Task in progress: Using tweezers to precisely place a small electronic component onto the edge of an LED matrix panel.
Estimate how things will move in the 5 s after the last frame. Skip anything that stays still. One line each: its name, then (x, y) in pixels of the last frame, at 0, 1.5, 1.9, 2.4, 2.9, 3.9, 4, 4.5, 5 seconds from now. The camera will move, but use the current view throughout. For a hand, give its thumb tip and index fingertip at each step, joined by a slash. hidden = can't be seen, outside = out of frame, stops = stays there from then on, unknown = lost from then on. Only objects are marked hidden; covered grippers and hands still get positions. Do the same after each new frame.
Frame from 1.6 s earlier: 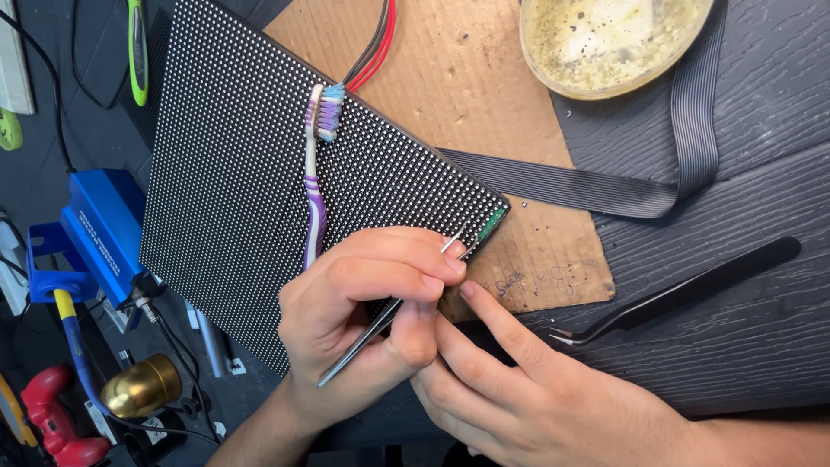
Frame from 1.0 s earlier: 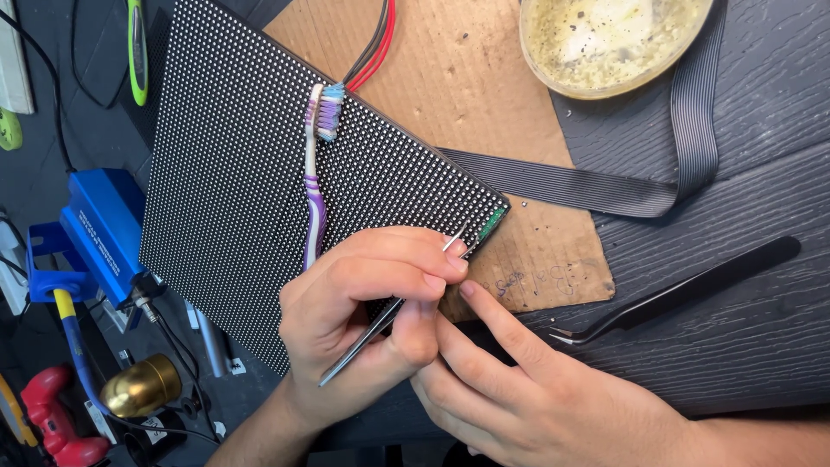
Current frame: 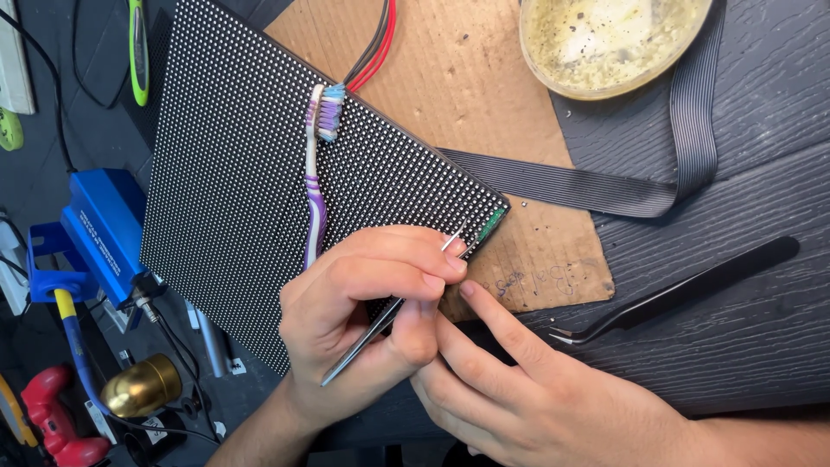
silver curved tweezers: (388, 313) (343, 451) (310, 374) (332, 335) (342, 321) (359, 314) (356, 316) (392, 305) (410, 308)
left hand: (431, 300)/(433, 292) (381, 464)/(355, 456) (349, 359)/(323, 357) (361, 325)/(353, 317) (361, 318)/(376, 303) (372, 305)/(389, 297) (361, 313)/(396, 300) (390, 323)/(432, 305) (417, 327)/(450, 310)
right hand: (458, 413)/(416, 362) (439, 389)/(452, 360) (457, 429)/(509, 429) (389, 417)/(353, 382) (412, 405)/(371, 355) (422, 402)/(445, 389) (421, 399)/(444, 387) (434, 394)/(442, 376) (438, 399)/(434, 360)

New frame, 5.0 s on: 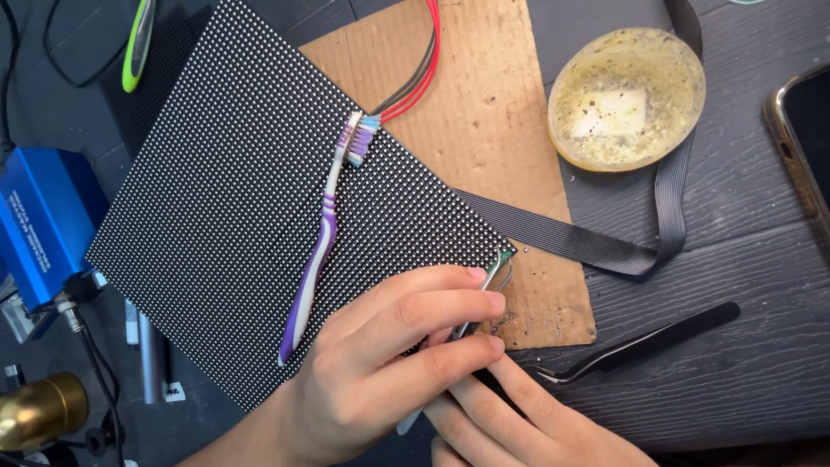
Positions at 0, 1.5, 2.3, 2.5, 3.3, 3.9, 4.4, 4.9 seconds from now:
silver curved tweezers: (458, 335) (453, 351) (453, 349) (454, 348) (463, 350) (462, 345) stops

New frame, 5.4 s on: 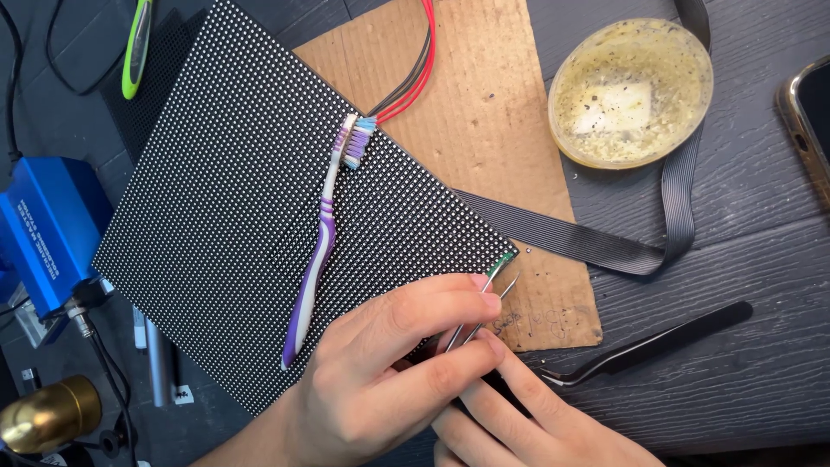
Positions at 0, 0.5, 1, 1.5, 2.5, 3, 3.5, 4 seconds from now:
right hand: (457, 417)/(441, 380) (457, 418)/(440, 381) (457, 416)/(443, 383) (456, 413)/(444, 387) (452, 419)/(444, 397) stops

